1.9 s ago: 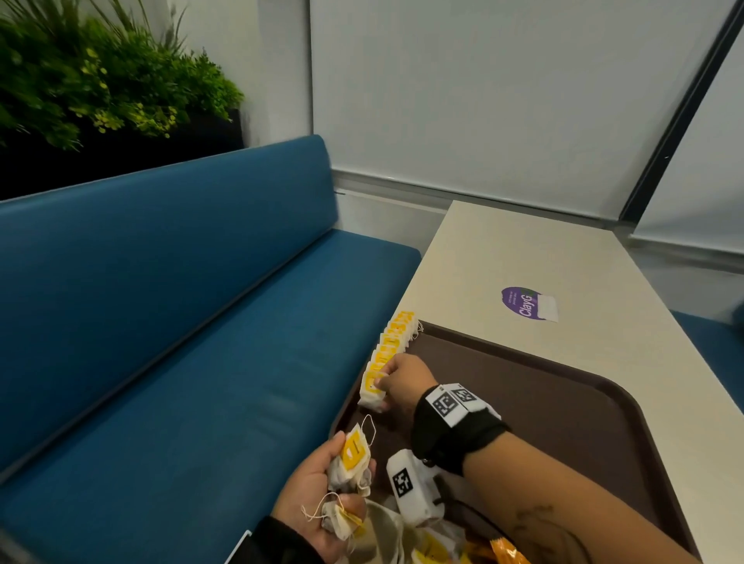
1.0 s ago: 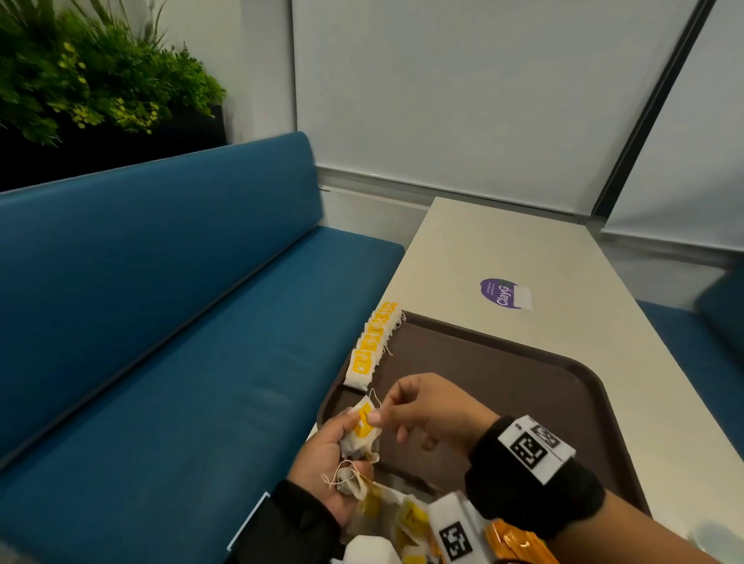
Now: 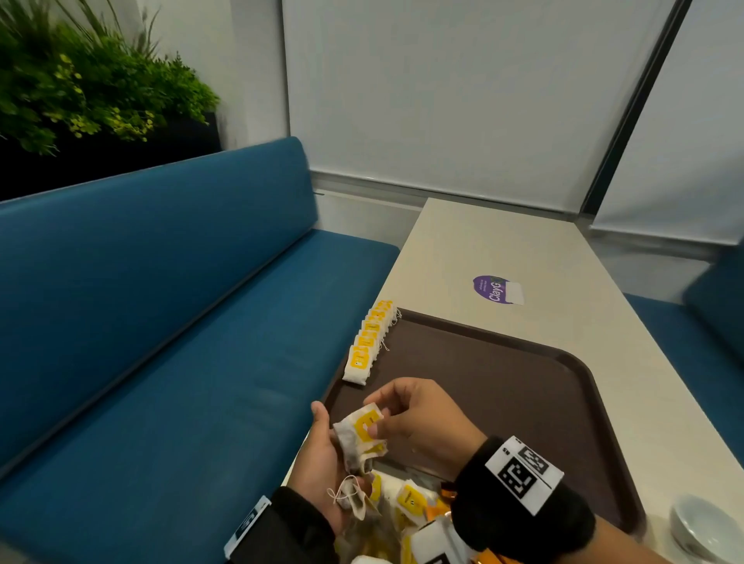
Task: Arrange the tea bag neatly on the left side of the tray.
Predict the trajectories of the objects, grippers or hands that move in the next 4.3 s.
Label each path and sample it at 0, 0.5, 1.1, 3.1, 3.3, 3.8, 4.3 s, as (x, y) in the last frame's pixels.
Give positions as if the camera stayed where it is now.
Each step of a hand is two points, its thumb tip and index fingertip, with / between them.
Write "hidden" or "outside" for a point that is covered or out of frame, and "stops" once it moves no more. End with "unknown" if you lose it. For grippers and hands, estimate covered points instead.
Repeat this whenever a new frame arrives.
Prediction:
white tea bag with yellow tag: (362, 434) (377, 366) (353, 375) (349, 385) stops
white tea bag with yellow tag: hidden (349, 428) (337, 420) (323, 442) (329, 439) (361, 442) (398, 444)
white tea bag with yellow tag: (352, 494) (326, 479) (315, 476) (306, 490) (313, 483) (357, 489) (362, 515)
left hand: (322, 397)/(389, 421) (338, 424)/(342, 415) (332, 422)/(331, 409) (325, 430)/(324, 413) (329, 424)/(330, 409) (362, 418)/(375, 409) (373, 432)/(388, 428)
right hand: (370, 437)/(367, 416) (376, 363)/(373, 355) (357, 373)/(353, 359) (351, 379)/(355, 370) (353, 369)/(359, 360) (357, 443)/(374, 430) (402, 433)/(400, 420)

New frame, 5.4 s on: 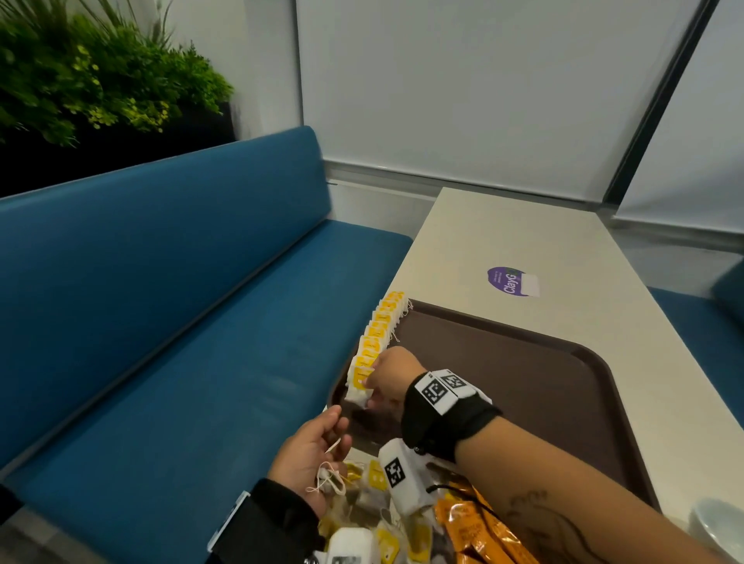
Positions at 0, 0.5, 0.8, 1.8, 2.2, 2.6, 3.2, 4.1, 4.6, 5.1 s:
white tea bag with yellow tag: (329, 478) (314, 466) (332, 455) (410, 446) (412, 439) (378, 446) (354, 391) (350, 381) stops
left hand: (342, 411)/(345, 413) (324, 400)/(330, 399) (343, 390)/(350, 396) (405, 414)/(410, 405) (402, 445)/(405, 427) (377, 435)/(378, 427) (313, 408)/(323, 392) (335, 410)/(346, 398) stops
right hand: (367, 379)/(370, 374) (355, 375)/(365, 373) (347, 437)/(351, 421) (416, 432)/(418, 431) (420, 425)/(427, 421) (382, 440)/(364, 417) (360, 387)/(363, 379) (355, 392)/(363, 376) (344, 387)/(347, 387) (357, 379)/(352, 372)

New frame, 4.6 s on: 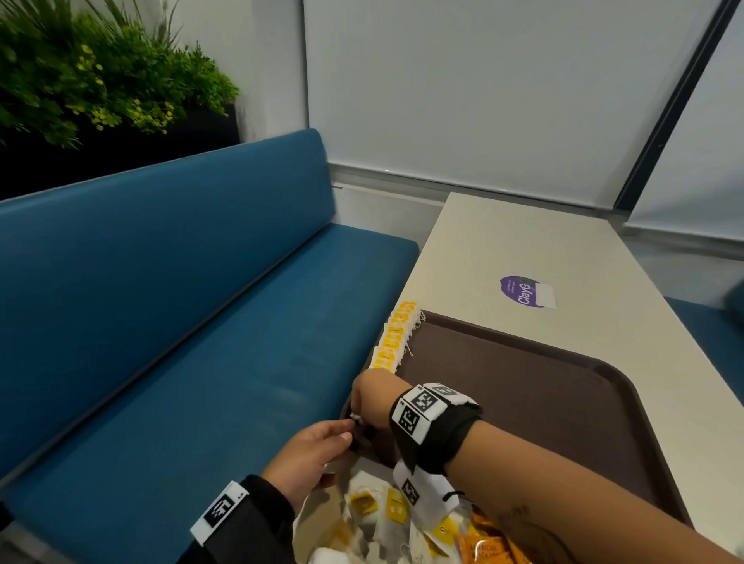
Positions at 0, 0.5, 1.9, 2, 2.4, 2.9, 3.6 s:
bunch of tea bags: hidden hidden outside outside outside (402, 512) (392, 485)
white tea bag with yellow tag: hidden hidden hidden hidden (429, 521) (431, 451) (455, 423)
left hand: (348, 432)/(359, 422) (347, 432)/(357, 423) outside outside outside/(410, 532) (445, 521)/(445, 476) (417, 483)/(412, 440)
right hand: (357, 406)/(359, 405) (372, 399)/(366, 390) outside outside outside/(407, 518) (407, 486)/(414, 449) (453, 420)/(451, 402)

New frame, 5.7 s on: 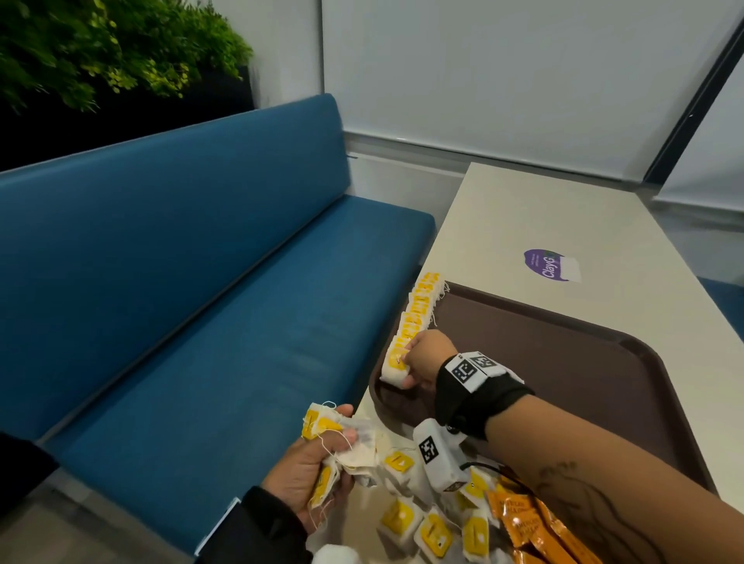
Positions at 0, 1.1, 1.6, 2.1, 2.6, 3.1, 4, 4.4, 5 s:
bunch of tea bags: (337, 443) (370, 449) (356, 444) (348, 444) (354, 445) (379, 460) (367, 460) (358, 455) (408, 445)
white tea bag with yellow tag: hidden (396, 430) (413, 375) (396, 376) (397, 378) (397, 378) hidden hidden hidden
white tea bag with yellow tag: hidden hidden hidden hidden hidden (410, 442) (413, 385) (392, 379) (391, 374)
white tea bag with yellow tag: hidden hidden hidden hidden hidden (403, 473) (388, 472) (379, 467) (439, 454)
left hand: (372, 454)/(368, 409) (386, 424)/(396, 401) (368, 412)/(380, 407) (364, 421)/(375, 408) (368, 417)/(381, 406) (402, 437)/(418, 424) (390, 438)/(401, 423) (378, 430)/(390, 419) (438, 415)/(446, 402)
right hand: (404, 355)/(406, 353) (407, 440)/(411, 439) (430, 363)/(429, 368) (408, 365)/(409, 385) (401, 384)/(404, 374) (424, 437)/(405, 428) (410, 374)/(412, 373) (401, 380)/(393, 363) (444, 444)/(456, 431)

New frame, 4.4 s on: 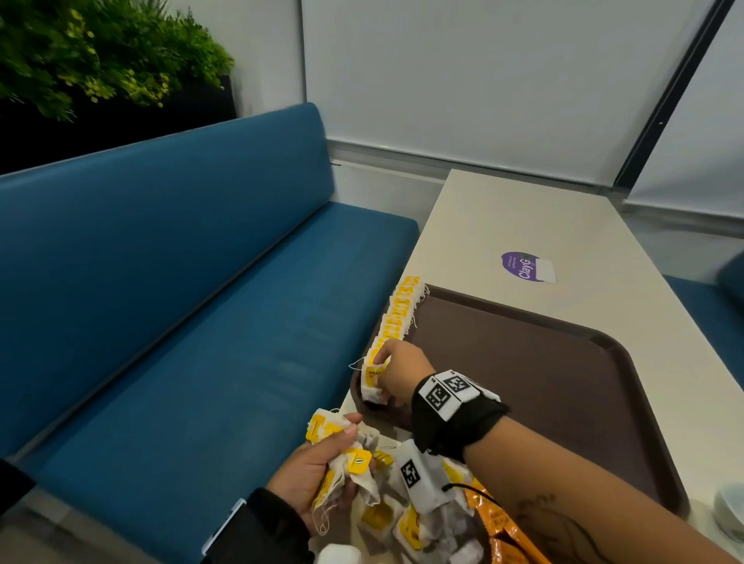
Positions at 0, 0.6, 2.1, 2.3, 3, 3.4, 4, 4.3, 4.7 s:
bunch of tea bags: (338, 454) (386, 441) hidden hidden hidden (403, 411) (419, 425) (429, 434) (414, 427)
white tea bag with yellow tag: (359, 465) (414, 448) hidden hidden (433, 289) stops
white tea bag with yellow tag: hidden hidden hidden hidden hidden (431, 424) (482, 440) (484, 414) (469, 418)
left hand: (357, 429)/(369, 418) (414, 411)/(422, 399) unknown
right hand: (382, 381)/(374, 364) (418, 438)/(430, 425) unknown

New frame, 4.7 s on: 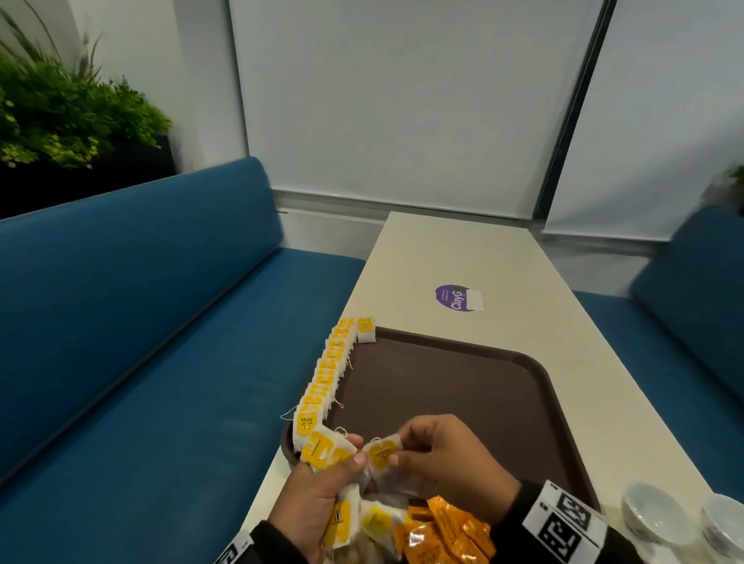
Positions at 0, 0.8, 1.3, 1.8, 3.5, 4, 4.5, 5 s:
bunch of tea bags: (335, 472) hidden hidden hidden hidden (342, 462) (346, 492) (340, 467)
white tea bag with yellow tag: (382, 456) hidden hidden (368, 334) hidden hidden hidden hidden
white tea bag with yellow tag: hidden hidden hidden hidden hidden (333, 458) (353, 431) (372, 345)

